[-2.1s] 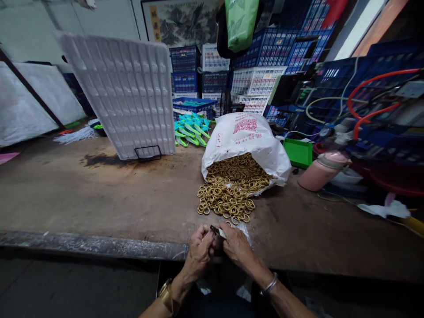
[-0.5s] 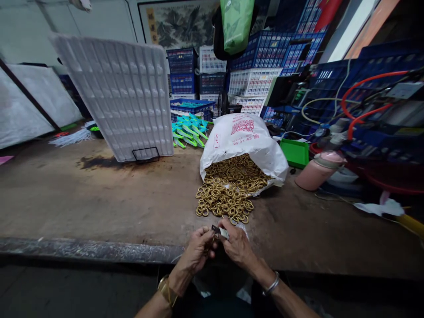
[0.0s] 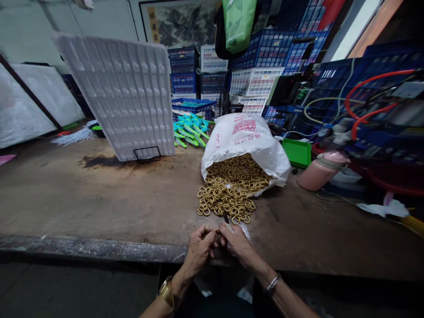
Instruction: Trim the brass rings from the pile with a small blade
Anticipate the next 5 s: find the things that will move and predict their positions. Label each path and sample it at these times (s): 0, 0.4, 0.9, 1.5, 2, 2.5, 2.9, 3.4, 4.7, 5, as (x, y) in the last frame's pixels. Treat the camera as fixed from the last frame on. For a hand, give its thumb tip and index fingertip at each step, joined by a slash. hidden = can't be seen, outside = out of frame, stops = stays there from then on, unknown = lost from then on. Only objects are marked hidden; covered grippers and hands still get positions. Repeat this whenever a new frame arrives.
small blade with white handle: (228, 223) (226, 228) (226, 230) (228, 224) (221, 213) (232, 216) (229, 217) (225, 219) (224, 220) (215, 235)
bunch of brass rings: (212, 243) (211, 244) (209, 244) (204, 248) (200, 247) (203, 246) hidden hidden hidden hidden
brass ring: hidden hidden hidden hidden hidden (225, 218) (216, 227) (217, 236) (212, 233) (208, 235)
left hand: (218, 231)/(217, 237) (217, 232)/(216, 235) (211, 231)/(211, 235) (208, 232)/(208, 237) (203, 230)/(205, 233) (208, 229)/(207, 231) (209, 226)/(210, 224) (214, 233)/(219, 231) (209, 229)/(210, 239) (210, 228)/(208, 238)
right hand: (219, 225)/(221, 237) (218, 226)/(221, 234) (221, 228)/(220, 236) (237, 231)/(230, 227) (224, 215)/(223, 214) (225, 215)/(226, 223) (217, 225)/(220, 232) (216, 234)/(219, 238) (216, 226)/(218, 237) (224, 244)/(215, 241)

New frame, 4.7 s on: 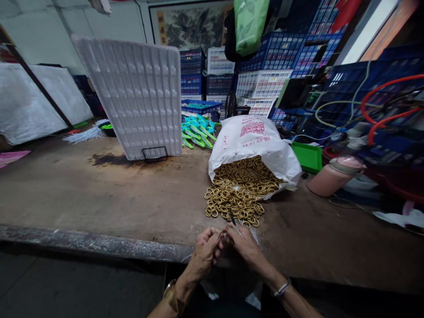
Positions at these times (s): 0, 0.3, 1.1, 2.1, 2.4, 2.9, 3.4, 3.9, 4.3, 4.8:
small blade with white handle: (234, 223) (224, 237) (228, 216) (232, 225) (230, 228) (231, 226) (227, 228) (233, 223) (221, 236) (222, 233)
bunch of brass rings: hidden hidden (211, 250) (214, 247) (208, 240) hidden hidden hidden hidden hidden
left hand: (220, 231)/(220, 241) (221, 230)/(218, 240) (214, 231)/(215, 237) (217, 229)/(218, 232) (221, 231)/(219, 239) (222, 233)/(219, 241) (222, 234)/(220, 239) (219, 230)/(218, 237) (216, 231)/(215, 236) (218, 234)/(216, 241)
right hand: (226, 228)/(227, 239) (233, 247)/(224, 244) (232, 219)/(231, 216) (223, 227)/(225, 230) (222, 227)/(225, 233) (224, 226)/(226, 234) (221, 228)/(224, 235) (225, 224)/(226, 234) (231, 243)/(220, 239) (233, 238)/(226, 234)

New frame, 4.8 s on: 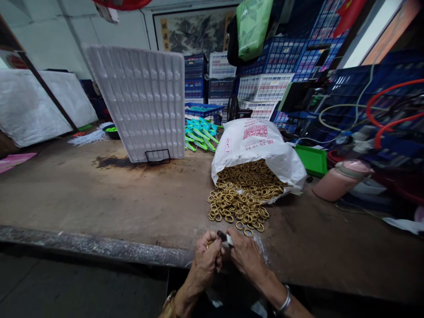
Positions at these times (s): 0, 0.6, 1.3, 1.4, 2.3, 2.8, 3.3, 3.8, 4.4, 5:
small blade with white handle: (226, 238) (230, 217) (235, 227) (236, 230) (233, 230) (235, 227) (229, 239) (227, 238) (233, 224) (228, 215)
bunch of brass rings: hidden (216, 257) (214, 252) (214, 251) (210, 241) hidden hidden hidden (216, 250) (211, 255)
brass ring: hidden hidden (229, 226) (228, 230) (224, 235) (224, 237) (223, 235) (221, 235) (220, 232) hidden
left hand: (223, 240)/(221, 247) (220, 235)/(222, 244) (220, 236)/(217, 240) (220, 233)/(216, 238) (224, 232)/(224, 243) (224, 233)/(223, 244) (222, 231)/(220, 240) (224, 234)/(222, 243) (218, 233)/(219, 242) (217, 235)/(218, 234)
right hand: (238, 244)/(230, 240) (233, 220)/(234, 219) (236, 229)/(233, 228) (233, 230)/(232, 230) (225, 229)/(225, 237) (226, 230)/(226, 237) (231, 244)/(226, 243) (236, 247)/(227, 242) (238, 231)/(232, 226) (229, 217)/(230, 213)

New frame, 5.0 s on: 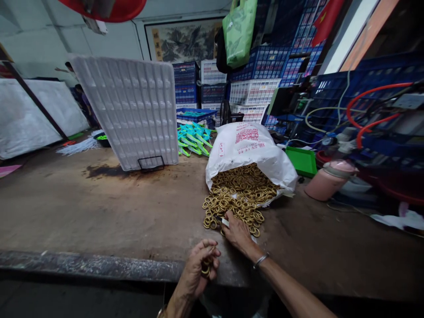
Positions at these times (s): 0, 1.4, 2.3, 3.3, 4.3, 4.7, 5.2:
small blade with white handle: (224, 221) (222, 236) (216, 248) (224, 230) (226, 233) (227, 228) (223, 235)
bunch of brass rings: (206, 267) (200, 255) (197, 254) (203, 264) (200, 257) (204, 257) (200, 256)
brass ring: (225, 232) (225, 232) (225, 232) hidden (216, 244) (218, 248) (214, 246)
left hand: (211, 245)/(213, 243) (214, 245)/(214, 254) (212, 244)/(210, 253) (205, 244)/(206, 251) (212, 249)/(214, 246) (216, 250)/(219, 248) (215, 247)/(216, 254)
right hand: (224, 224)/(225, 220) (214, 238)/(217, 250) (225, 256)/(216, 253) (228, 234)/(226, 232) (219, 242)/(218, 240) (219, 245)/(218, 244) (214, 238)/(216, 249)

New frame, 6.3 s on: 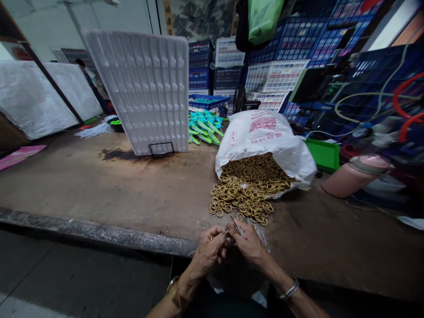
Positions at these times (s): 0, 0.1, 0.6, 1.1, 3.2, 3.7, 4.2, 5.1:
small blade with white handle: (237, 226) (238, 224) (233, 233) (238, 227) (248, 227) (255, 237) (259, 240) (257, 246)
bunch of brass rings: (211, 238) (211, 238) (213, 238) (219, 245) hidden hidden hidden hidden
brass ring: (227, 233) (227, 232) (227, 229) (236, 237) hidden hidden hidden hidden
brass ring: (252, 227) (252, 227) (252, 227) hidden hidden hidden (253, 239) (251, 246)
left hand: (226, 232)/(226, 241) (227, 232)/(227, 241) (229, 230)/(228, 239) (233, 238)/(231, 247) (231, 279)/(227, 296) (247, 299)/(247, 295) (240, 290)/(232, 294) (247, 249)/(248, 254)
right hand: (227, 224)/(233, 236) (229, 223)/(232, 235) (238, 240)/(230, 240) (247, 235)/(239, 231) (252, 231)/(254, 227) (257, 240)/(251, 235) (251, 238)/(246, 242) (247, 248)/(242, 253)

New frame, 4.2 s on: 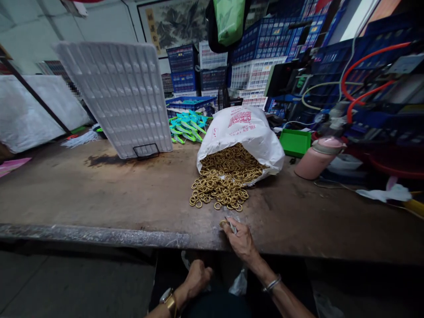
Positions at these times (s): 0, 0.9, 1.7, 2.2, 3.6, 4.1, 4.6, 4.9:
small blade with white handle: (231, 224) (228, 229) (231, 227) (220, 230) (222, 211) (225, 224) (223, 220) (223, 219)
brass ring: (223, 223) (218, 226) (218, 229) (216, 230) (202, 243) hidden hidden hidden
brass ring: (217, 206) (217, 206) (217, 206) (217, 206) hidden (217, 226) (215, 226) (214, 228)
left hand: (217, 273)/(209, 277) (216, 232)/(218, 237) (216, 231)/(216, 241) (217, 233)/(216, 242) (207, 228)/(207, 234) (214, 223)/(213, 227) (213, 224)/(213, 235) (210, 226)/(212, 235)
right hand: (222, 223)/(220, 228) (218, 231)/(215, 238) (221, 227)/(220, 238) (231, 239)/(223, 234) (223, 216)/(225, 211) (218, 224)/(222, 228) (213, 223)/(217, 229) (213, 222)/(215, 229)

